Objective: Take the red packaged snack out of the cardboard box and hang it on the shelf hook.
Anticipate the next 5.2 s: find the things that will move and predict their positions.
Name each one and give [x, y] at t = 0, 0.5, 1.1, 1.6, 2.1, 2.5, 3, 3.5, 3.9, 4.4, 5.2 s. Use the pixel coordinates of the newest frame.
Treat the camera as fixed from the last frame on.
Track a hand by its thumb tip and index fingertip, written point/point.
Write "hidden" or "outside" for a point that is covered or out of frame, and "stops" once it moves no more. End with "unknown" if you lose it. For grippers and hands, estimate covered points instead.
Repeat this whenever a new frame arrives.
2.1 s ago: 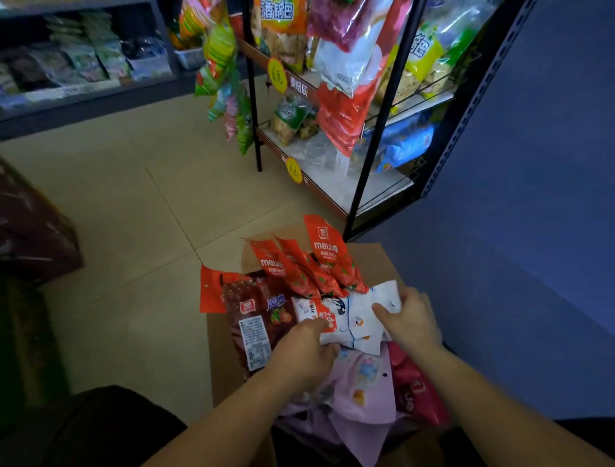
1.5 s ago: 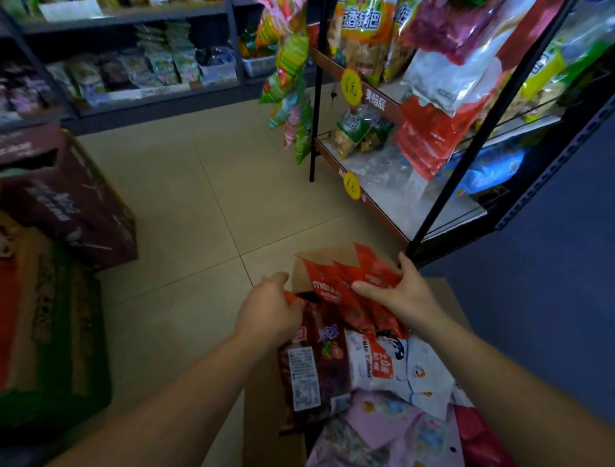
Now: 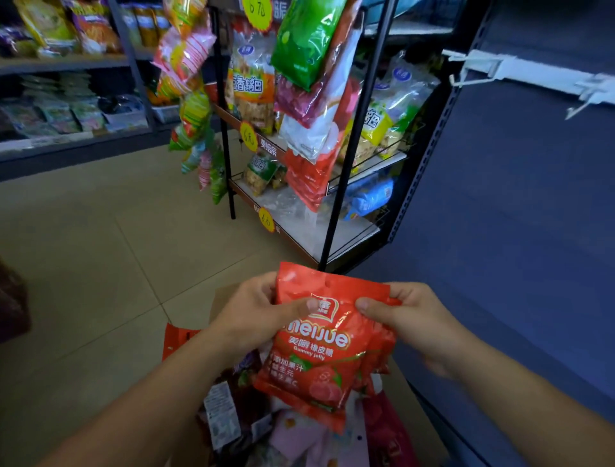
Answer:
red gummy candy packets: [322, 342] [370, 331] [492, 321] hidden hidden hidden hidden hidden hidden hidden hidden
left hand: [318, 304]/[308, 285] [349, 279]/[346, 278] [445, 266]/[436, 250] unknown
right hand: [357, 305]/[354, 304] [448, 297]/[444, 291] [579, 255]/[580, 250] outside unknown

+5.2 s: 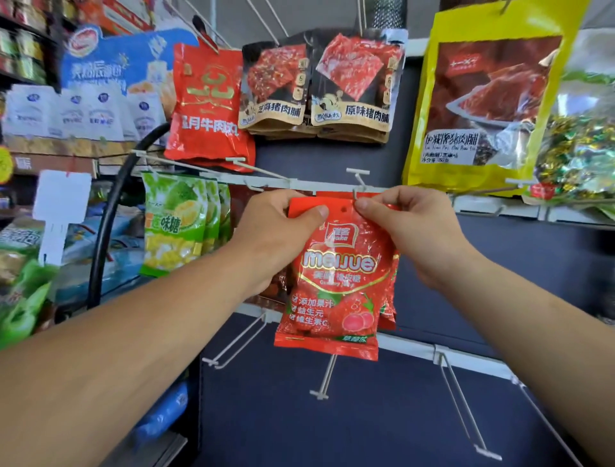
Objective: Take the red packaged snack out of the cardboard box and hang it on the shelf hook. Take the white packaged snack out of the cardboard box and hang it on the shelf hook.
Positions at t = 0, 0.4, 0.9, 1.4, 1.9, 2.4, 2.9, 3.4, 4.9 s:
red gummy candy packets: [338, 277] [347, 261] [350, 266] [346, 263] [359, 229] stops
left hand: [325, 207]/[324, 207] [329, 186]/[325, 194] [325, 188]/[324, 195] [308, 238]/[301, 229] [251, 370]/[247, 348] outside outside outside outside
right hand: [358, 201]/[367, 212] [366, 181]/[376, 196] [366, 186]/[376, 200] [328, 258]/[337, 238] [258, 346]/[272, 330] outside outside outside outside

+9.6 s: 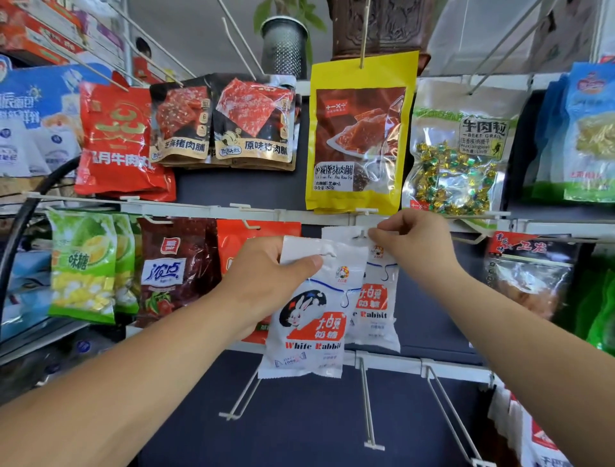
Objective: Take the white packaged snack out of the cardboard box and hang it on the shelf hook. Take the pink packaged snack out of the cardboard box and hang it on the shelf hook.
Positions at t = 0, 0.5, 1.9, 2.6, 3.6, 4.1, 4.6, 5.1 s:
white White Rabbit candy packets: [322, 303] [353, 285] [356, 280] stops
left hand: [318, 255]/[323, 249] [353, 233]/[352, 230] outside outside outside outside outside outside
right hand: [371, 230]/[380, 233] [368, 234]/[373, 237] outside outside outside outside outside outside

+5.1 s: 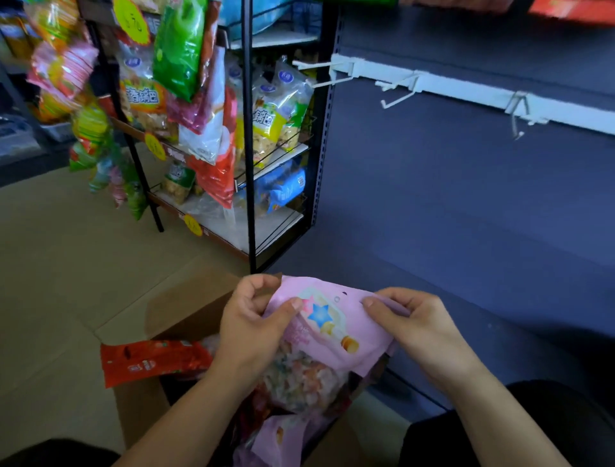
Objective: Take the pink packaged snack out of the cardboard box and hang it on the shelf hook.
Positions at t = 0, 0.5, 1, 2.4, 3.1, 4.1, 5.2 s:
pair of pink star candy packets: [317, 347] outside hidden hidden hidden hidden hidden
left hand: [299, 303]/[284, 289] [458, 233]/[483, 211] outside unknown
right hand: [367, 301]/[361, 311] outside/[605, 215] outside unknown

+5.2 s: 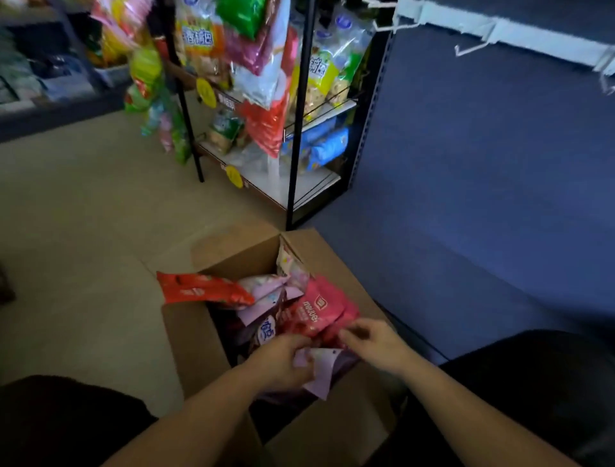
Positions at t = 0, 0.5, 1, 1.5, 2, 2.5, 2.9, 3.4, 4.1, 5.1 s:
pink star candy packet: [315, 371] [322, 371] [302, 356] [325, 310] [305, 315] [325, 301] [369, 269] outside hidden hidden
dark brown plum candy packet: [264, 329] [264, 329] [271, 312] [302, 280] [307, 283] [279, 260] [305, 269] outside hidden hidden
left hand: [316, 373]/[315, 353] [320, 369]/[313, 360] [266, 324]/[265, 330] [301, 311]/[308, 307] [306, 318]/[311, 306] [288, 273]/[256, 287] [303, 252]/[284, 263] outside unknown
right hand: [341, 337]/[344, 346] [340, 372]/[330, 346] [319, 322]/[327, 337] [343, 287]/[344, 302] [337, 287]/[326, 290] [342, 269]/[342, 269] [386, 249]/[390, 235] outside unknown

